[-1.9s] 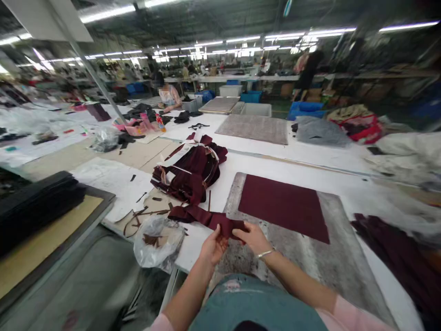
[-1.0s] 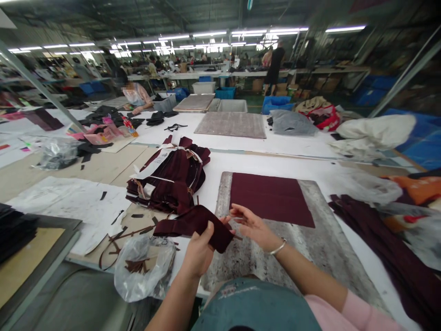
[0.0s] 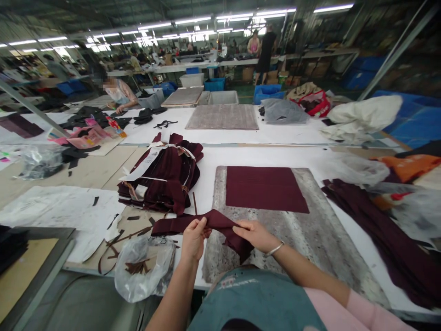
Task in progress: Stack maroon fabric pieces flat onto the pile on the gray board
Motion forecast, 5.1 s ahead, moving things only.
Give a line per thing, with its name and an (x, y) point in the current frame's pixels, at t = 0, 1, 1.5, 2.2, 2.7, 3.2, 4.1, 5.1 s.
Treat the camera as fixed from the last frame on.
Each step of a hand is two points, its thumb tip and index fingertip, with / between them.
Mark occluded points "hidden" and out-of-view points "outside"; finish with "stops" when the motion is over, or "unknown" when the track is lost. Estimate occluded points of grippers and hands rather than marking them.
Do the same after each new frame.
maroon fabric strip: (224, 225) (222, 222) (232, 214) (317, 227) (348, 246) (301, 234) (267, 201) (270, 200)
loose bunch of maroon strips: (181, 224) (190, 223) (191, 223) (186, 223) stops
left hand: (205, 218)/(201, 227) (221, 226)/(223, 219) (213, 224)/(214, 224) (186, 217)/(176, 222) (308, 242)/(300, 238) (258, 236)/(248, 238) (233, 200)/(228, 203) (231, 200)/(227, 200)
right hand: (234, 228)/(230, 231) (229, 224)/(235, 231) (243, 215)/(246, 222) (309, 217)/(301, 219) (320, 235)/(311, 241) (332, 241)/(324, 242) (303, 207)/(305, 213) (301, 208)/(305, 215)

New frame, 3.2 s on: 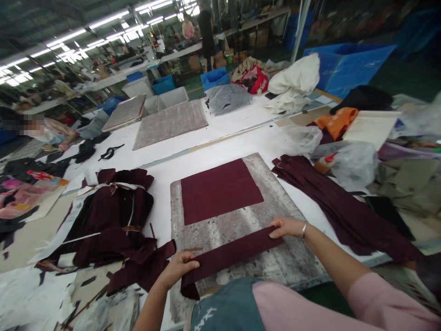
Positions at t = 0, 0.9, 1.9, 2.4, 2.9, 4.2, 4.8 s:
maroon fabric strip: (231, 252) (218, 209) stops
left hand: (200, 263)/(195, 267) (189, 218)/(188, 222) (186, 220)/(185, 219) (189, 217)/(187, 224) (189, 217)/(187, 224) (188, 216)/(177, 220) (203, 221)/(196, 211)
right hand: (271, 238)/(269, 238) (257, 198)/(262, 203) (258, 199)/(263, 205) (257, 198)/(262, 204) (258, 198)/(262, 204) (242, 216)/(242, 202) (260, 212)/(259, 200)

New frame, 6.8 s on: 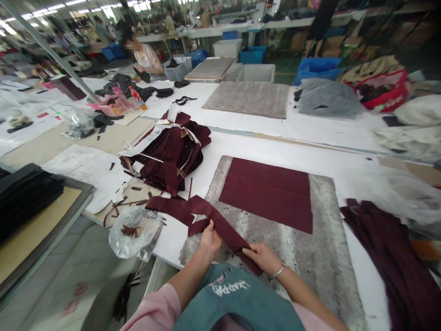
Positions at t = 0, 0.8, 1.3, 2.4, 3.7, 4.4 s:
maroon fabric strip: (226, 232) (237, 227) (248, 226) (260, 213) (262, 215) (257, 211)
left hand: (214, 219)/(221, 219) (202, 218)/(203, 214) (154, 206)/(149, 201) (230, 202)/(226, 203) (225, 198)/(222, 195) (225, 195)/(221, 199)
right hand: (243, 250)/(245, 260) (261, 241)/(259, 249) (283, 239)/(280, 243) (308, 229)/(308, 229) (305, 225)/(311, 231) (305, 224)/(311, 230)

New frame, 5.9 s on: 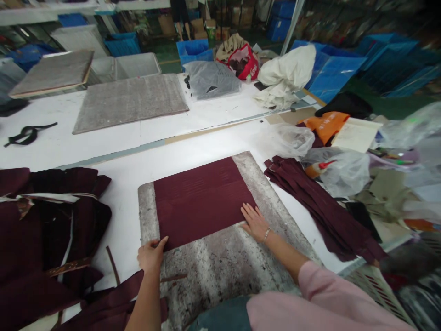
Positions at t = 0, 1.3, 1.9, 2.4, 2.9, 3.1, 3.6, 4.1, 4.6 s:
maroon fabric strip: hidden outside outside outside outside outside (187, 277) (205, 232) (207, 229)
right hand: (240, 226)/(238, 210) (261, 214)/(259, 200) (234, 284)/(227, 272) outside/(143, 319) (166, 324)/(174, 316) (194, 299)/(202, 289) (245, 234)/(244, 230) (250, 210)/(253, 214) (251, 209)/(255, 213)

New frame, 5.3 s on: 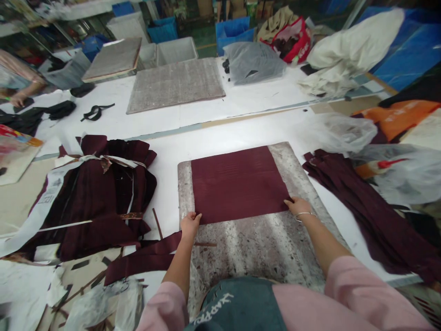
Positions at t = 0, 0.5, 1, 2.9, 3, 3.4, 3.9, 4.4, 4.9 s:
maroon fabric strip: hidden hidden hidden (138, 271) (135, 275) (134, 279) (142, 288) (162, 279) (170, 282)
left hand: (201, 217)/(198, 214) (200, 213)/(196, 215) (200, 212)/(191, 211) (175, 245)/(177, 236) (164, 260)/(165, 246) (152, 265)/(157, 264) (169, 271)/(173, 269) (182, 280)/(195, 277) (171, 274)/(177, 265)

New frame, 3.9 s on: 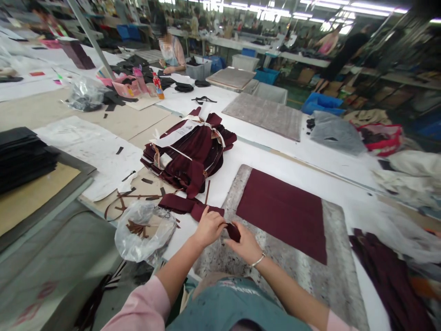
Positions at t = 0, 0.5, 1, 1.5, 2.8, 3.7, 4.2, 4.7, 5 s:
maroon fabric strip: (210, 219) (217, 225) (232, 228) (262, 235) (234, 229) (255, 232) (289, 251) (294, 265) (290, 254)
loose bunch of maroon strips: (189, 206) (189, 206) (189, 206) (189, 206) (190, 206) (197, 206) (199, 205) stops
left hand: (226, 223)/(226, 224) (223, 238)/(229, 245) (229, 226)/(230, 225) (247, 237)/(248, 218) (220, 215)/(218, 205) (229, 233)/(229, 225) unknown
right hand: (228, 239)/(231, 223) (241, 236)/(241, 241) (252, 243)/(247, 243) (271, 237)/(260, 231) (250, 244)/(247, 235) (260, 236)/(255, 243) (291, 260)/(281, 254) (316, 280)/(311, 276) (333, 279)/(328, 278)

